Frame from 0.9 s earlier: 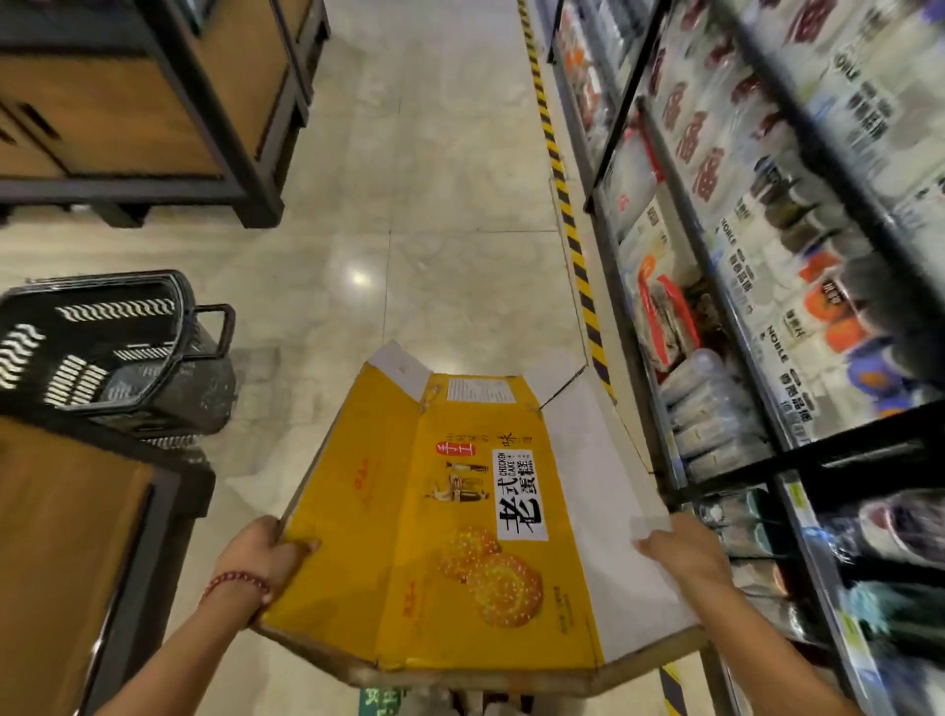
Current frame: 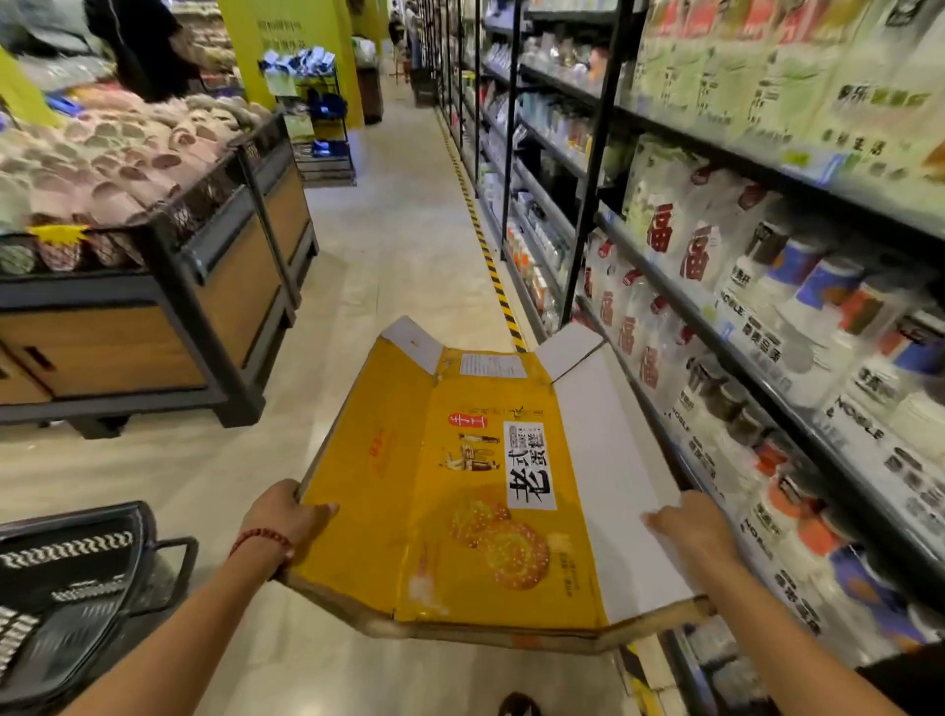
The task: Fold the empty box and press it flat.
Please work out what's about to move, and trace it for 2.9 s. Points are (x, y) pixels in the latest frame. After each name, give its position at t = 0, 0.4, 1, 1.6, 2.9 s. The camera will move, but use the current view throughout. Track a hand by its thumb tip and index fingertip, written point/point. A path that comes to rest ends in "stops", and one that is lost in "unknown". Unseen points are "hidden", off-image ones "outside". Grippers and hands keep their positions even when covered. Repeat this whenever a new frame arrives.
flattened yellow cardboard box: (490, 484) (486, 383) (442, 278) (452, 238) (449, 301)
left hand: (338, 498)/(313, 503) (366, 400)/(347, 404) (360, 284)/(346, 288) (388, 244)/(378, 247) (409, 316)/(402, 317)
right hand: (647, 511)/(662, 510) (609, 394)/(623, 394) (524, 286)/(541, 292) (520, 240)/(528, 244) (492, 309)/(498, 311)

